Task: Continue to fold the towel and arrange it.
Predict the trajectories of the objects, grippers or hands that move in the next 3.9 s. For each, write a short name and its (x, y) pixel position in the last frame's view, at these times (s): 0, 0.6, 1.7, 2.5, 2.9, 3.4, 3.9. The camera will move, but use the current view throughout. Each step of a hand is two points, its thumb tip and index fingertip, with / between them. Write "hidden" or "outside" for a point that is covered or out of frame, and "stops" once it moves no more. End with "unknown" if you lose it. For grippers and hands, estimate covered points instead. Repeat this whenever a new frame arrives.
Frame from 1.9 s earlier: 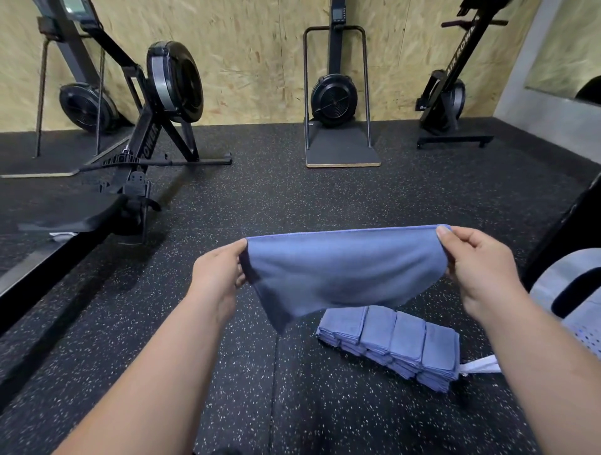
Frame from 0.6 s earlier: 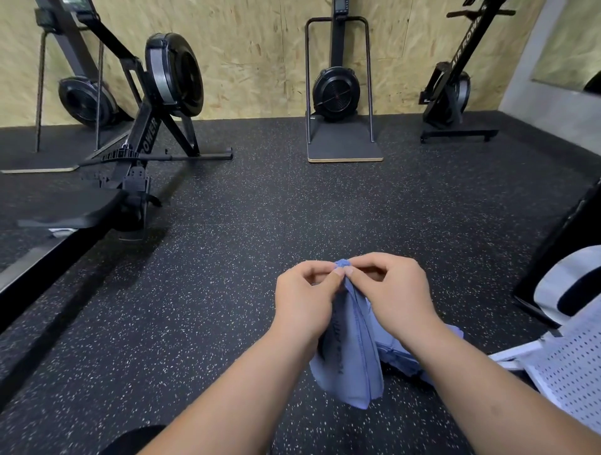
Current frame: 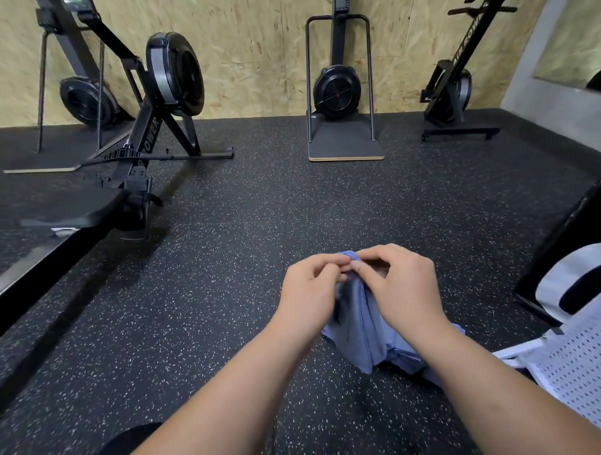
blue microfiber towel: (357, 319) (366, 290) (341, 302) (355, 310) (329, 342) (340, 297) (317, 272)
left hand: (331, 273)/(351, 261) (313, 273)/(311, 277) (300, 265)/(299, 268) (337, 273)/(334, 247) (341, 276)/(338, 274) (307, 240)/(307, 241) (231, 228)/(234, 229)
right hand: (356, 265)/(356, 258) (393, 245)/(391, 242) (386, 270)/(391, 271) (351, 274)/(350, 268) (351, 297)/(348, 280) (370, 305)/(367, 289) (389, 269)/(385, 263)

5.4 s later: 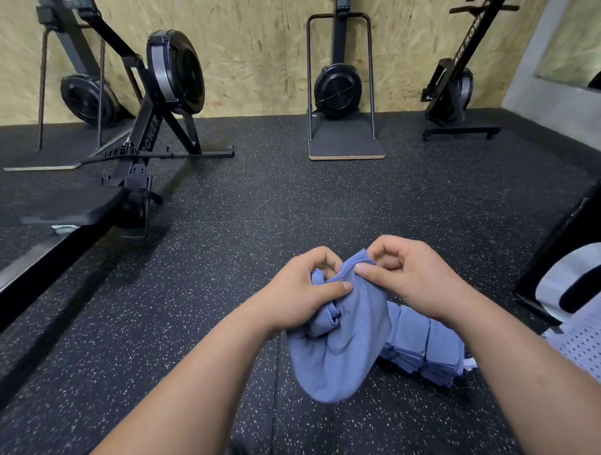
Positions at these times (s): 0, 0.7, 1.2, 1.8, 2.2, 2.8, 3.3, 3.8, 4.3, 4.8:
blue microfiber towel: (343, 333) (337, 336) (327, 318) (335, 324) (335, 326) (335, 266) (339, 269) (337, 264) stops
left hand: (353, 287)/(341, 277) (338, 292)/(348, 285) (322, 265)/(329, 270) (344, 281)/(350, 269) (346, 286)/(355, 273) (273, 213)/(268, 237) (270, 240)/(274, 239) (257, 230)/(256, 230) (254, 236)/(248, 250) (243, 212)/(240, 222)
right hand: (359, 268)/(369, 271) (353, 278)/(362, 275) (354, 284)/(362, 279) (362, 280)/(360, 272) (362, 282)/(354, 260) (422, 242)/(421, 237) (413, 257)/(416, 256) (415, 244)/(418, 246) (415, 233)/(417, 241) (421, 216)/(427, 222)

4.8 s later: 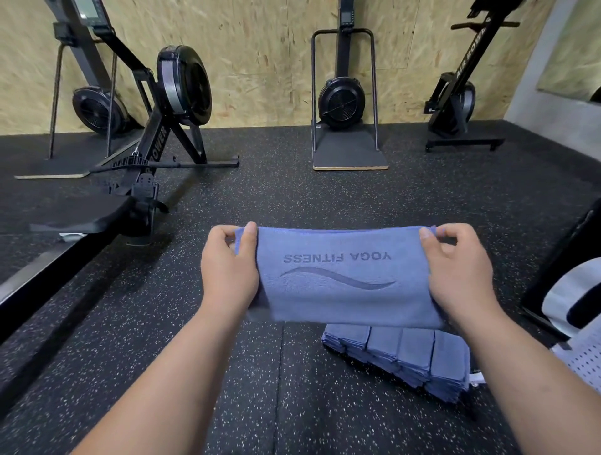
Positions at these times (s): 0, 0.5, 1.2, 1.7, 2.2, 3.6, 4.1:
blue microfiber towel: (343, 275) (341, 276) (346, 282) (347, 282) (344, 263) (352, 280) (375, 273)
left hand: (248, 224)/(245, 234) (251, 241)/(235, 218) (280, 284)/(279, 241) (269, 276)/(282, 268) (263, 240)/(267, 244) (345, 270)/(350, 280) (352, 274)/(359, 271)
right hand: (423, 230)/(430, 235) (418, 250)/(414, 232) (408, 283)/(405, 250) (414, 276)/(405, 258) (419, 243)/(417, 231) (355, 286)/(353, 256) (406, 249)/(414, 250)

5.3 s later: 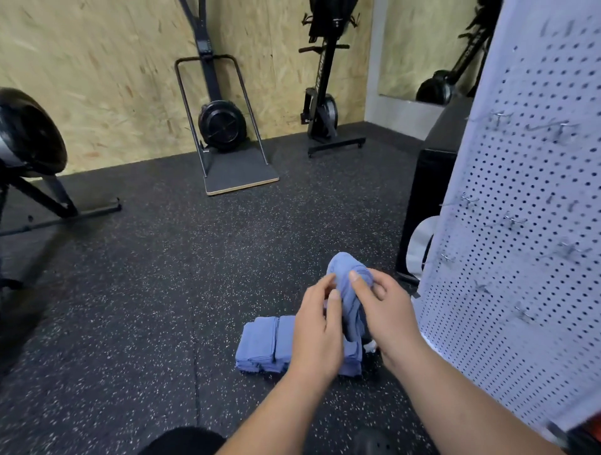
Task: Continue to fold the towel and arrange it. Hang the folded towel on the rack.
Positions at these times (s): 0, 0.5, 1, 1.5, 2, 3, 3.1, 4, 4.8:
blue microfiber towel: (349, 286) (448, 383) (503, 339) (542, 75) outside outside outside outside outside
left hand: (334, 292)/(335, 276) (439, 375)/(417, 350) (475, 321)/(461, 285) (487, 111)/(521, 55) outside (493, 9)/outside (500, 15)/(508, 9) (379, 261)/(373, 250) (331, 341)/(321, 333)
right hand: (351, 276)/(355, 272) (438, 389)/(446, 354) (498, 320)/(491, 292) (554, 95)/(549, 76) outside outside (525, 2)/outside (414, 248)/(424, 221) (357, 338)/(361, 322)

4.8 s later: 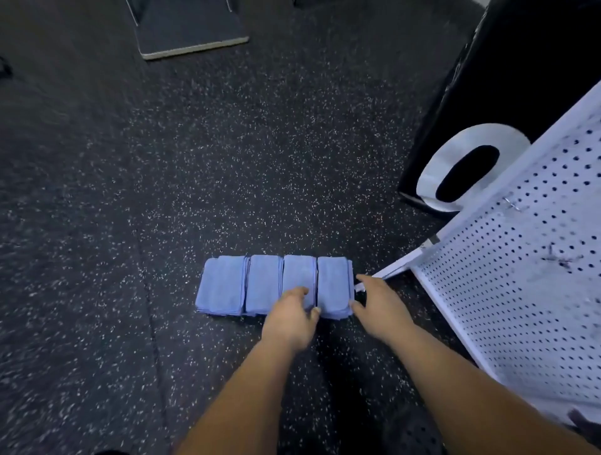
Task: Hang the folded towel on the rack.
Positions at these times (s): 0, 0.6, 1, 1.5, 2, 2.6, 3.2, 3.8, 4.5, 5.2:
blue microfiber towel: (333, 284) (333, 284) (336, 292) (346, 297) (408, 290) outside hidden hidden hidden hidden
left hand: (319, 306)/(305, 289) (318, 296)/(311, 281) (321, 297)/(322, 280) (337, 303)/(337, 278) (414, 300)/(413, 277) outside unknown
right hand: (353, 301)/(358, 276) (346, 277)/(337, 251) (339, 286)/(342, 267) (348, 301)/(355, 273) (426, 310)/(439, 271) outside unknown

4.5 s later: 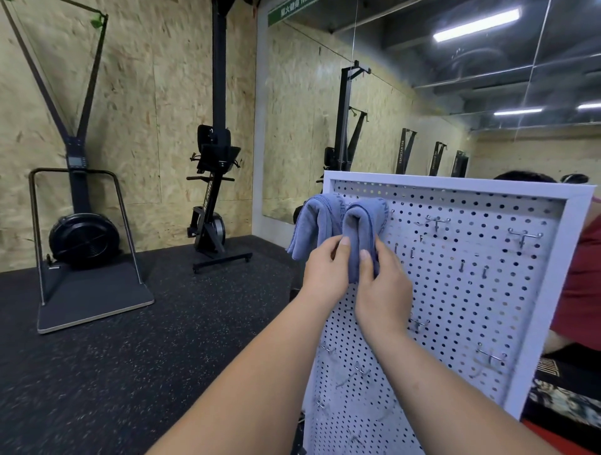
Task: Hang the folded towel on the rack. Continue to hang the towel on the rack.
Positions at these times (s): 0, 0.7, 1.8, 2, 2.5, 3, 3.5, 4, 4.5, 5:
blue microfiber towel: outside outside outside outside outside outside outside (271, 436) (372, 310) (417, 211)
left hand: (346, 238)/(355, 245) (307, 344)/(310, 338) outside outside outside outside outside (257, 437)/(265, 414) (350, 312)/(357, 298) (383, 212)/(394, 203)
right hand: (367, 252)/(376, 237) (321, 353)/(339, 320) outside outside outside outside outside (274, 439)/(277, 405) (403, 324)/(398, 303) (452, 228)/(445, 211)

